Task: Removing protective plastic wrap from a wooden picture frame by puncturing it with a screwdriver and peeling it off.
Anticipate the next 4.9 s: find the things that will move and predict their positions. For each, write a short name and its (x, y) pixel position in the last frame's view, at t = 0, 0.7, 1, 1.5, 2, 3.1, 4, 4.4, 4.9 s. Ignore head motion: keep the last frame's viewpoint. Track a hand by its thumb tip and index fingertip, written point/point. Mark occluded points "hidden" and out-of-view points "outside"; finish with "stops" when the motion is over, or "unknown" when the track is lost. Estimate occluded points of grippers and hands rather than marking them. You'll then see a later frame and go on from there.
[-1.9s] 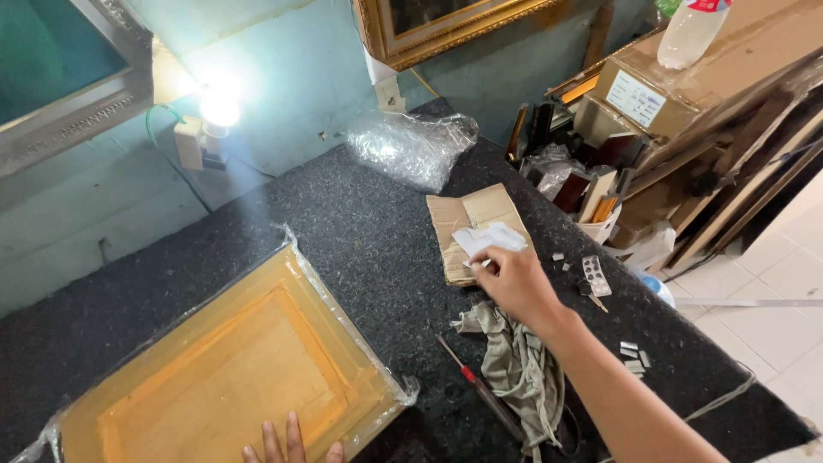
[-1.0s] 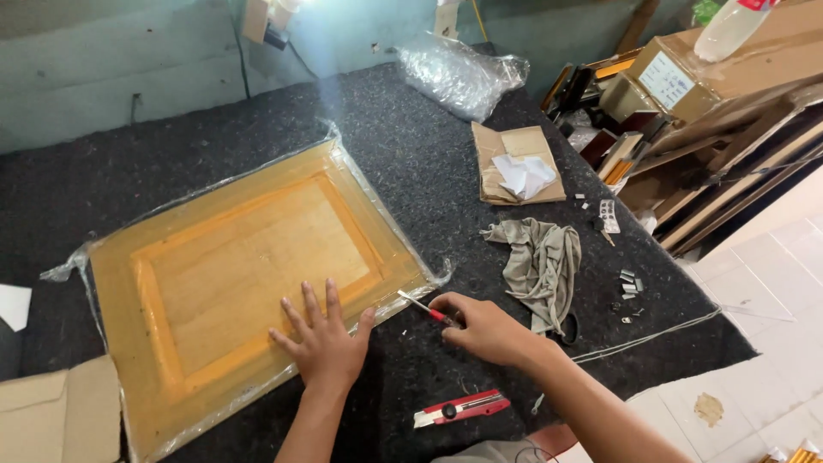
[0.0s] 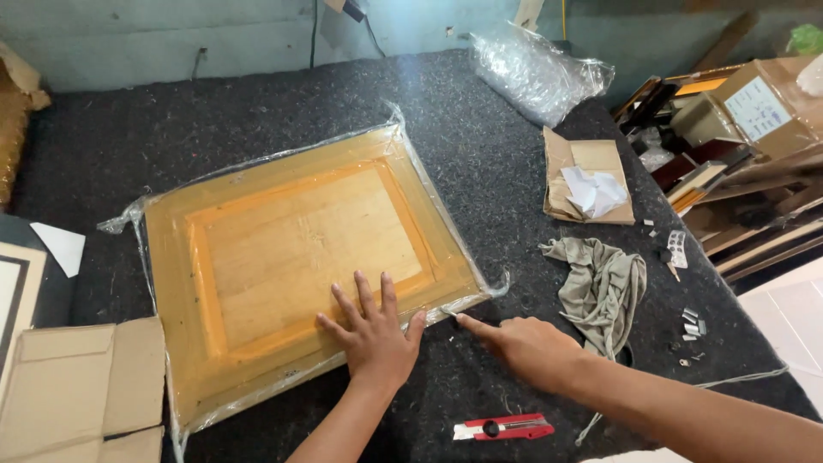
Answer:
red-collared screwdriver: (484, 327) (487, 332) (489, 344) (538, 282) (540, 290) stops
right hand: (495, 340)/(463, 313) (481, 342)/(465, 317) (487, 329)/(469, 334) (525, 291)/(527, 267) (444, 309)/(446, 302) stops

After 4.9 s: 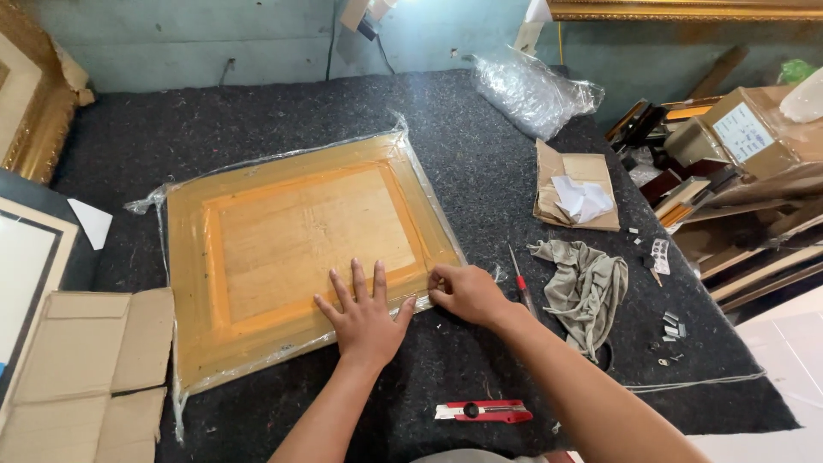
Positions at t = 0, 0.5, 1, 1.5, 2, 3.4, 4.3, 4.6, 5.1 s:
plastic-wrapped wooden picture frame: (310, 243) (310, 243) (310, 243) (310, 243) (310, 243) (310, 243) (324, 241) (349, 227) (352, 228)
red-collared screwdriver: (523, 288) (523, 288) (523, 288) (523, 288) (523, 288) (523, 288) (523, 288) (528, 283) (543, 287)
left hand: (412, 302)/(379, 267) (413, 301)/(379, 266) (413, 302)/(379, 266) (413, 302)/(380, 267) (409, 328)/(396, 287) (388, 334)/(370, 300) (364, 333)/(317, 293) (396, 320)/(353, 282) (393, 319)/(354, 283)
right hand: (430, 297)/(433, 290) (433, 293)/(432, 287) (434, 292)/(431, 286) (433, 297)/(436, 293) (505, 242)/(503, 250) (586, 140)/(586, 142) (464, 297)/(464, 298) (508, 280)/(513, 266) (539, 298)/(539, 281)

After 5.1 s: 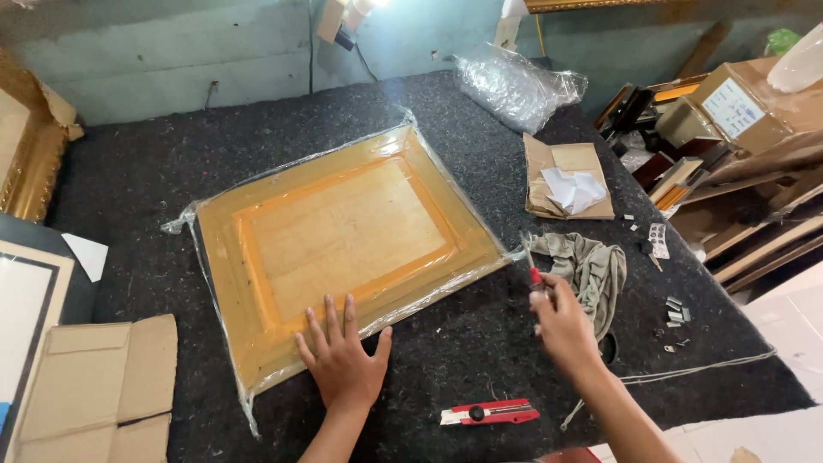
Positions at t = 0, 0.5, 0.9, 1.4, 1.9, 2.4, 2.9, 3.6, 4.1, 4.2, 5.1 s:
red-collared screwdriver: (539, 286) (489, 311) (493, 301) (493, 306) (486, 308) (491, 327) (496, 340) stops
right hand: (534, 298)/(534, 281) (493, 311)/(476, 300) (493, 296)/(479, 293) (493, 313)/(471, 293) (476, 306)/(477, 314) (487, 325)/(486, 333) (439, 288)/(436, 283) (445, 286)/(446, 284) (449, 287)/(448, 285) (445, 283)/(445, 281) (449, 285)/(441, 282)

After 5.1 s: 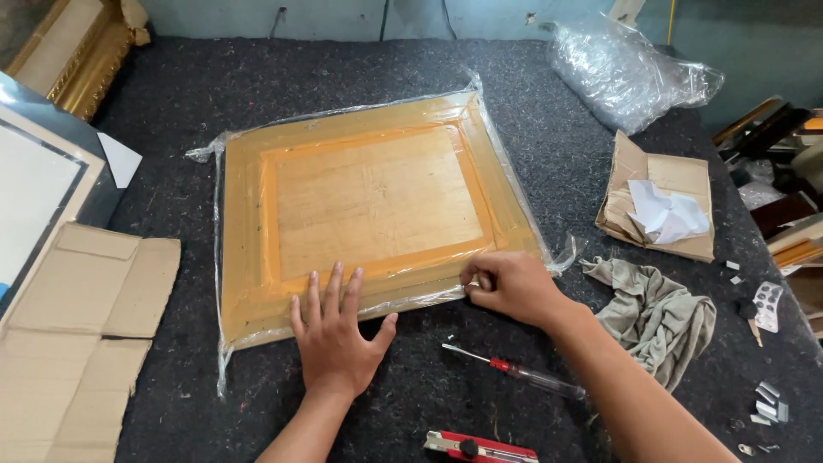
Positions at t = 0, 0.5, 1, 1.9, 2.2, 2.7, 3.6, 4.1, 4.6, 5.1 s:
red-collared screwdriver: (512, 369) (512, 369) (512, 369) (512, 369) (512, 369) (512, 369) (512, 369) (512, 369) (510, 365) (501, 328)
right hand: (472, 289)/(464, 283) (467, 289)/(471, 284) (468, 276)/(469, 279) (479, 297)/(471, 294) (465, 292)/(467, 287) (501, 252)/(500, 262) (685, 179)/(686, 180) (680, 161)/(665, 175) (505, 379)/(509, 359) (495, 321)/(489, 330)

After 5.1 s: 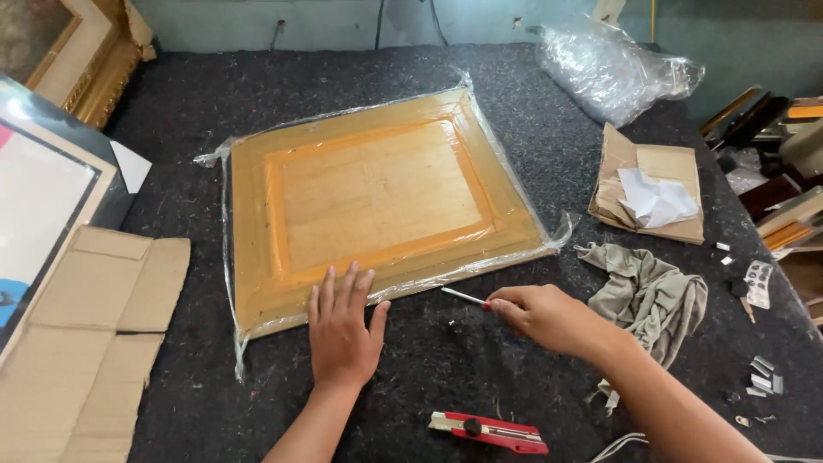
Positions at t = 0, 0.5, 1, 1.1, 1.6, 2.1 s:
red-collared screwdriver: (499, 309) (469, 267) (456, 271) (454, 275) (446, 286) (429, 227)
right hand: (492, 301)/(488, 311) (458, 282)/(464, 264) (447, 287)/(451, 275) (446, 287)/(450, 276) (445, 290)/(448, 284) (416, 236)/(426, 230)

